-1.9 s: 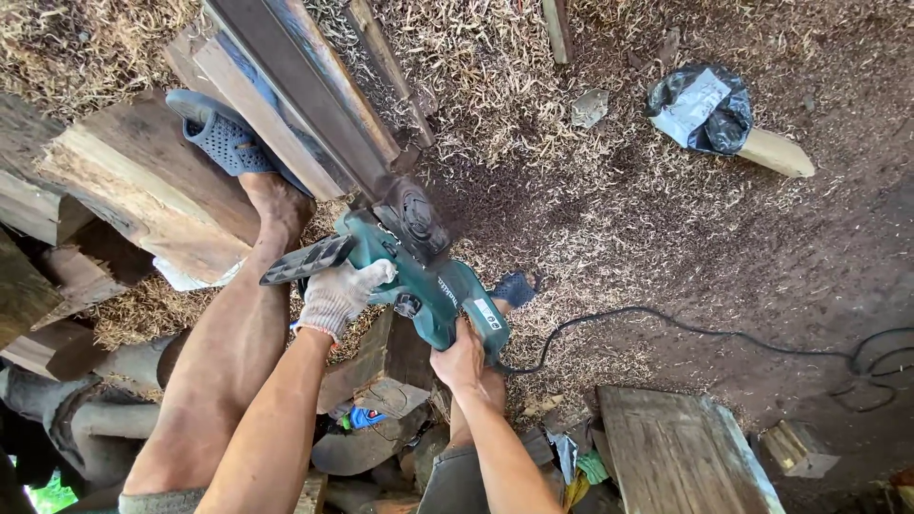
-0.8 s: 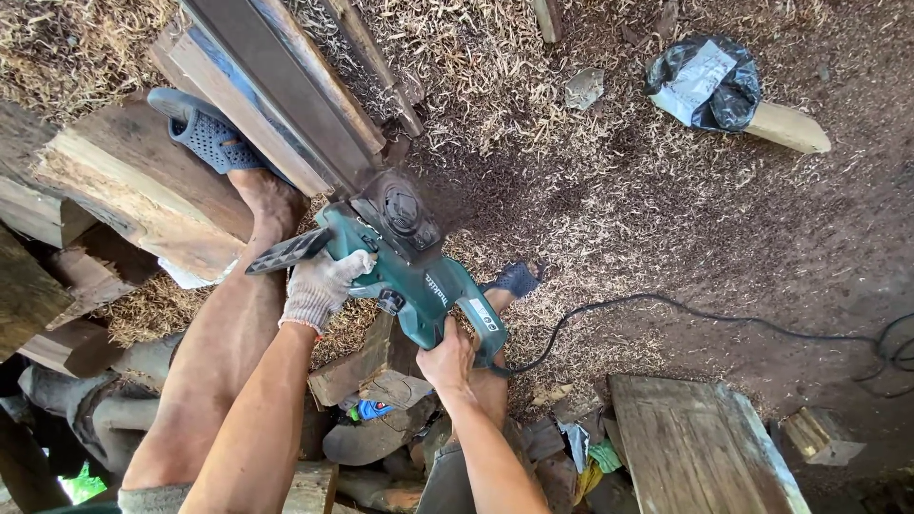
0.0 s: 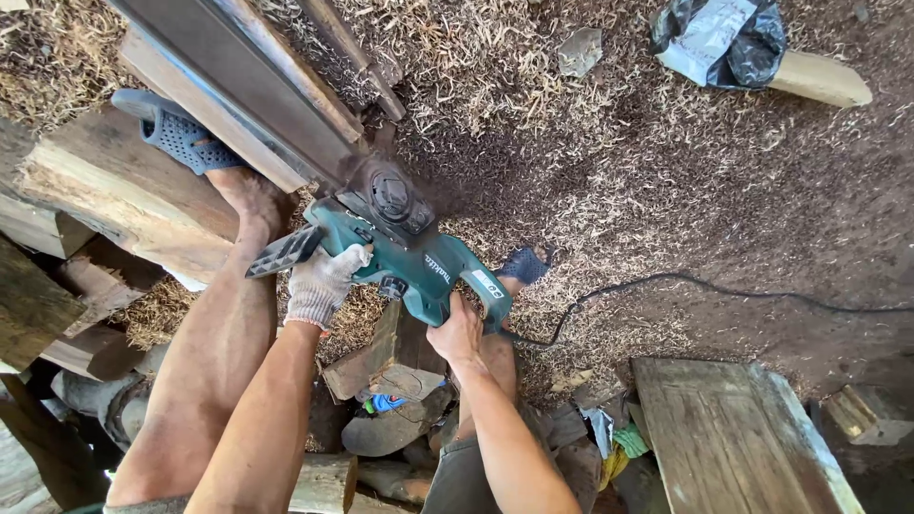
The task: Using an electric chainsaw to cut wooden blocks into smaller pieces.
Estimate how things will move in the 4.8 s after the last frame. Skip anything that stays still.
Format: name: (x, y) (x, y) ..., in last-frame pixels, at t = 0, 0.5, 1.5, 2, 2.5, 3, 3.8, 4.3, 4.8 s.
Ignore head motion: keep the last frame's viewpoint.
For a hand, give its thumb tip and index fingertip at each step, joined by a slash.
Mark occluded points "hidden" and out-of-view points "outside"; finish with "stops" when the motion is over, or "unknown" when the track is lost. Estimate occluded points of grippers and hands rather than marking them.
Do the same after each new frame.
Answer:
left hand: (370, 250)/(348, 234) (351, 244)/(343, 229) (364, 240)/(329, 226) (368, 240)/(340, 230) (350, 245)/(331, 240) (349, 234)/(341, 237) (350, 233)/(338, 242) (358, 227)/(344, 235) (364, 227)/(353, 233)
right hand: (434, 316)/(448, 296) (426, 324)/(442, 303) (424, 325)/(438, 306) (427, 323)/(439, 303) (426, 320)/(437, 298) (424, 321)/(435, 300) (422, 327)/(435, 307) stops

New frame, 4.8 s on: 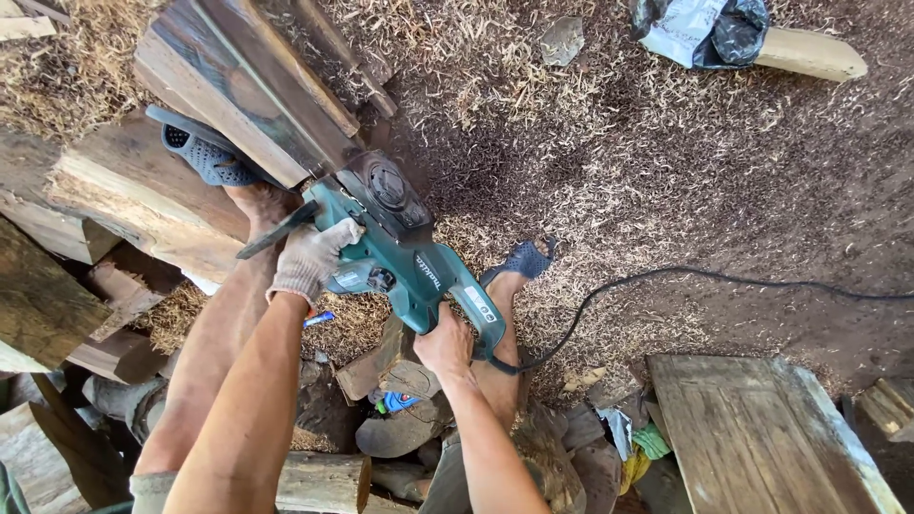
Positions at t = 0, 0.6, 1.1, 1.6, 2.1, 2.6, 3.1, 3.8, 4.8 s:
teal electric chainsaw: (376, 228) (380, 212) (391, 207) (433, 232) (535, 263) (509, 171) (486, 94) stops
dark faceted wooden block: (233, 94) (233, 94) (233, 94) (233, 94) (233, 94) (233, 94) (233, 94) (235, 69) (756, 342)
left hand: (357, 228)/(348, 234) (371, 221)/(340, 215) (383, 212)/(349, 208) (445, 259)/(411, 251) (525, 322)/(504, 267) (541, 215)/(508, 206) (96, 134)/(157, 147) (75, 9)/outside (751, 408)/(759, 349)
right hand: (422, 329)/(437, 308) (437, 297)/(449, 276) (445, 290)/(458, 255) (537, 289)/(538, 287) (617, 187)/(614, 212) (618, 231)/(645, 210) (428, 214)/(432, 195) (355, 96)/(342, 72) (776, 382)/(755, 365)

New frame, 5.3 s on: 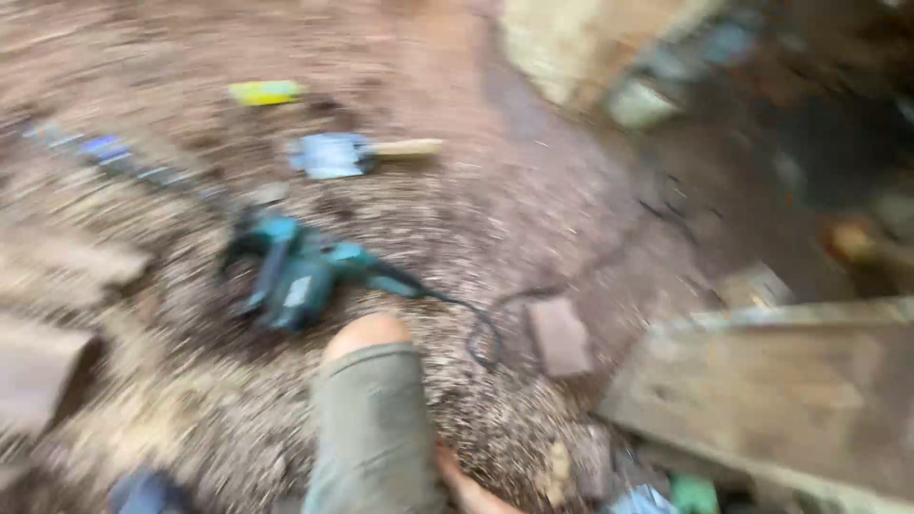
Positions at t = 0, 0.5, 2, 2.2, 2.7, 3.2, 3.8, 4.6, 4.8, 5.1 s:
large pale wooden block with ring grain: (36, 374) (36, 374) outside outside outside (205, 474) (250, 457) (209, 488) stops
right hand: (424, 438)/(429, 430) (432, 204)/(425, 185) (151, 450)/(143, 416) (198, 433)/(206, 414) (349, 471)/(356, 448) (300, 463)/(315, 480) (285, 416)/(300, 422) (155, 482)/(163, 444) (157, 474)/(169, 440) (162, 467)/(178, 442)

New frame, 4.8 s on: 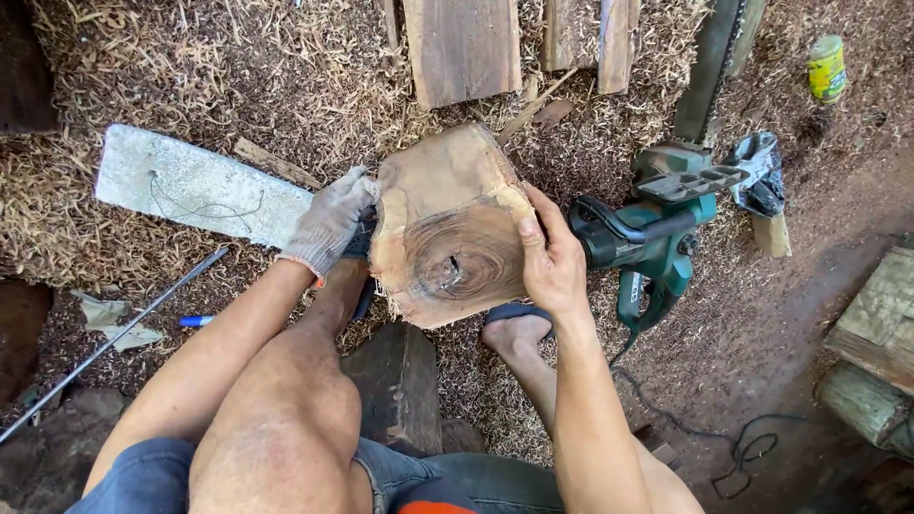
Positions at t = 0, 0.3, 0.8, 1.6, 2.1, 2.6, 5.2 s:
large pale wooden block with ring grain: (453, 224) (453, 224) (460, 245) (458, 258) (499, 163) outside (621, 266)
left hand: (367, 185)/(365, 173) (364, 181)/(365, 168) (373, 203)/(406, 211) (393, 191)/(401, 195) (369, 87)/(392, 56) (414, 2)/outside (440, 123)/(373, 24)
right hand: (523, 218)/(529, 187) (544, 227)/(528, 197) (551, 254)/(544, 229) (506, 287)/(514, 290) (564, 203)/(574, 176) (602, 63)/(586, 39) (749, 482)/(716, 460)

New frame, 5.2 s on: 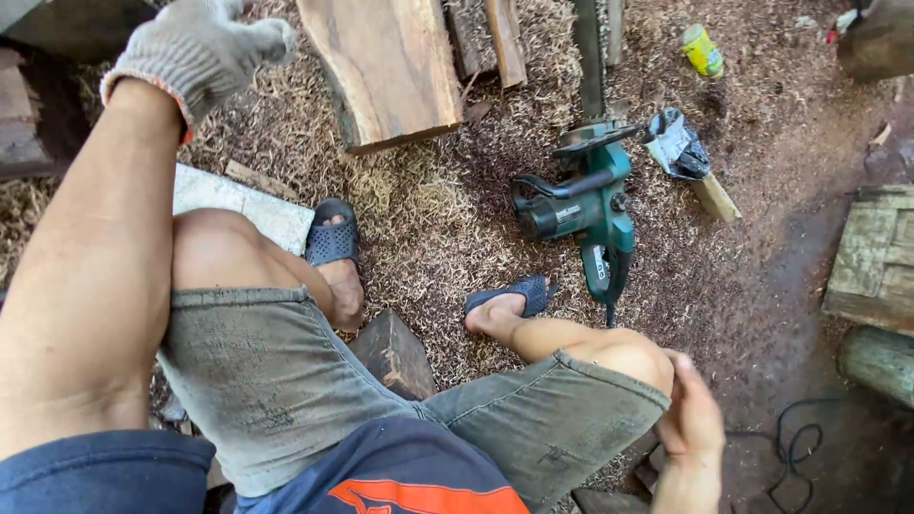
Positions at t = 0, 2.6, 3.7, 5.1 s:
large pale wooden block with ring grain: (383, 64) (383, 64) (326, 84) (324, 24)
left hand: (285, 36)/(247, 4) outside (205, 95)/(210, 112) (301, 137)/(251, 110)
right hand: (686, 354)/(655, 348) (591, 403)/(631, 384) (420, 158)/(410, 164) (399, 80)/(415, 64)

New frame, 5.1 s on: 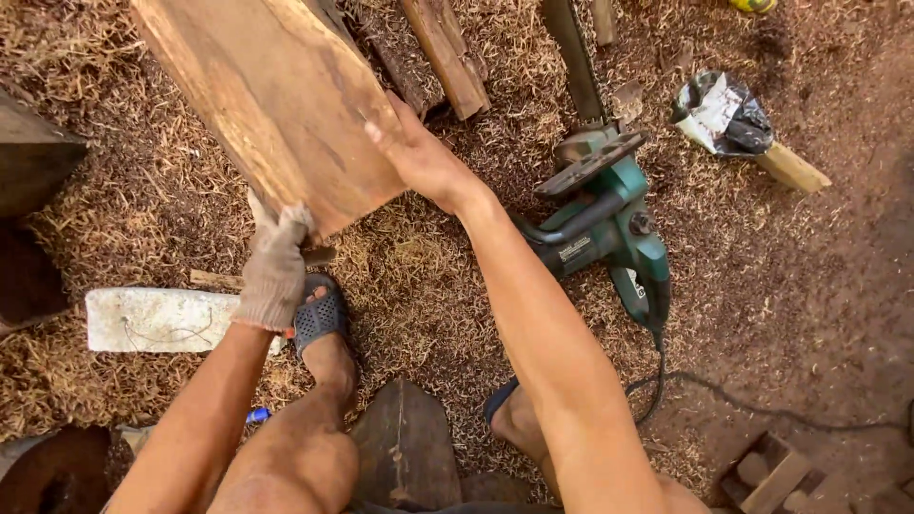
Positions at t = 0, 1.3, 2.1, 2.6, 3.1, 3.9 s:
large pale wooden block with ring grain: (271, 100) (349, 126) (282, 140) (289, 180) (366, 258) (307, 108)
left hand: (297, 206)/(246, 187) (251, 105)/(298, 106) (145, 113)/(176, 75) (90, 181)/(143, 101) (279, 224)/(303, 212) (269, 153)/(267, 145)
right hand: (373, 128)/(395, 88) (374, 17)/(404, 31) (434, 161)/(435, 97) (463, 233)/(469, 170) (465, 247)/(462, 206) (419, 172)/(431, 131)

